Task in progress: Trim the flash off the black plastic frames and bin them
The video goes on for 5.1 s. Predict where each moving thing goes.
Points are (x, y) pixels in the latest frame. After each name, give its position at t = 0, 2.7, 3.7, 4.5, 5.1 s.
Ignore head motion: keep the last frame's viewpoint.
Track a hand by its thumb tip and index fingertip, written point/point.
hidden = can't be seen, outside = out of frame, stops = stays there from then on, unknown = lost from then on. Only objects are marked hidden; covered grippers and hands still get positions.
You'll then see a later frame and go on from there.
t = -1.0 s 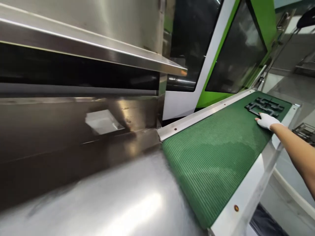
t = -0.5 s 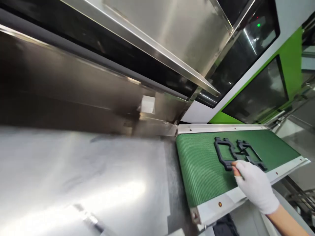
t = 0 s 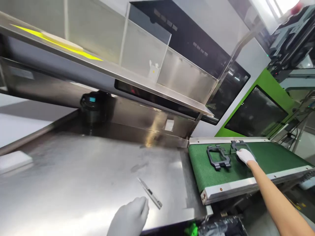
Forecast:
black plastic frame: (242, 151) outside outside outside outside
slim metal utility knife: (150, 193) (143, 195) outside outside outside
left hand: (140, 204)/(141, 215) outside outside outside outside
right hand: (238, 151)/(239, 154) (140, 200)/(142, 198) outside outside outside

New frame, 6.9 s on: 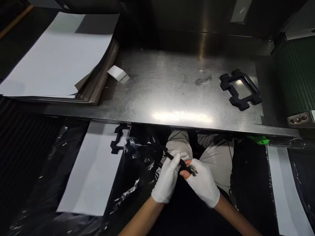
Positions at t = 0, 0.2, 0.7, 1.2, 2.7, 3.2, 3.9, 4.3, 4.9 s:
black plastic frame: (174, 154) (170, 153) (173, 165) (174, 165) (164, 160) (175, 105) (184, 107) (178, 108) (170, 127)
slim metal utility knife: (192, 170) (206, 162) (193, 177) (192, 177) (209, 172) (209, 117) (208, 117) (210, 116) (215, 112)
right hand: (183, 168)/(185, 164) (199, 166)/(197, 154) (191, 177)/(195, 190) (190, 177)/(191, 187) (207, 171)/(204, 177) (207, 119)/(205, 121) (198, 114)/(197, 114) (204, 112)/(204, 114) (180, 128)/(182, 118)

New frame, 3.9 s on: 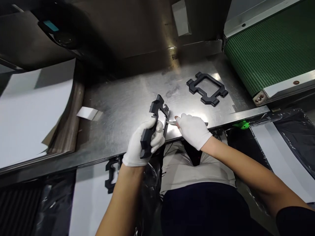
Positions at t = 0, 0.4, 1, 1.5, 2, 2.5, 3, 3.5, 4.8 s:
black plastic frame: (155, 126) (149, 130) (149, 149) (153, 152) (152, 152) (155, 151) (159, 145) (114, 175) (85, 182)
slim metal utility knife: (186, 124) (188, 122) (191, 117) stops
left hand: (157, 119)/(159, 131) (148, 123)/(149, 137) (133, 149)/(137, 166) (133, 155)/(137, 171) (133, 155)/(137, 171) (135, 152)/(138, 167) (135, 146)/(149, 147) (96, 194)/(102, 190) (96, 179)/(88, 188)
right hand: (176, 124)/(177, 123) (182, 121)/(184, 121) (157, 148)/(159, 136) (163, 148)/(166, 136) (162, 149)/(165, 138) (159, 165)/(160, 141) (170, 157)/(168, 136) (151, 188)/(150, 175) (207, 122)/(206, 118)

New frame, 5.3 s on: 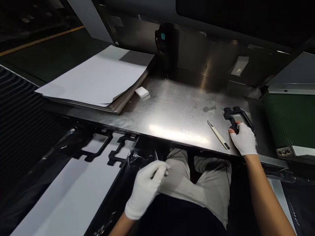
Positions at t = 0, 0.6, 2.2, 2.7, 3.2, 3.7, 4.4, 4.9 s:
black plastic frame: (238, 120) (171, 154) (191, 179) stops
slim metal utility knife: (219, 135) (219, 135) (192, 194) (191, 193) stops
left hand: (165, 165)/(168, 171) (174, 157)/(177, 170) (193, 198)/(191, 200) (193, 196)/(191, 197) stops
right hand: (230, 128)/(235, 123) (190, 172)/(182, 161) (189, 193)/(191, 207) stops

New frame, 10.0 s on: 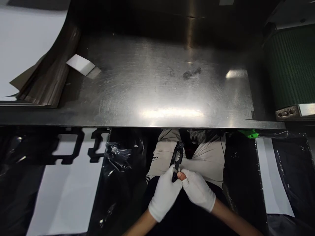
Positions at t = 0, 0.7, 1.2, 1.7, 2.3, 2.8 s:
slim metal utility knife: (181, 171) (181, 171) (182, 169) (191, 162) (192, 164) (193, 173)
left hand: (181, 176)/(179, 178) (182, 174)/(179, 177) (182, 174)/(178, 177) (174, 156)/(183, 169) (172, 158)/(186, 163) (188, 183)/(190, 165)
right hand: (179, 173)/(182, 184) (178, 172)/(182, 181) (179, 170)/(183, 181) (190, 161)/(193, 174) (191, 163)/(194, 175) (188, 172)/(180, 166)

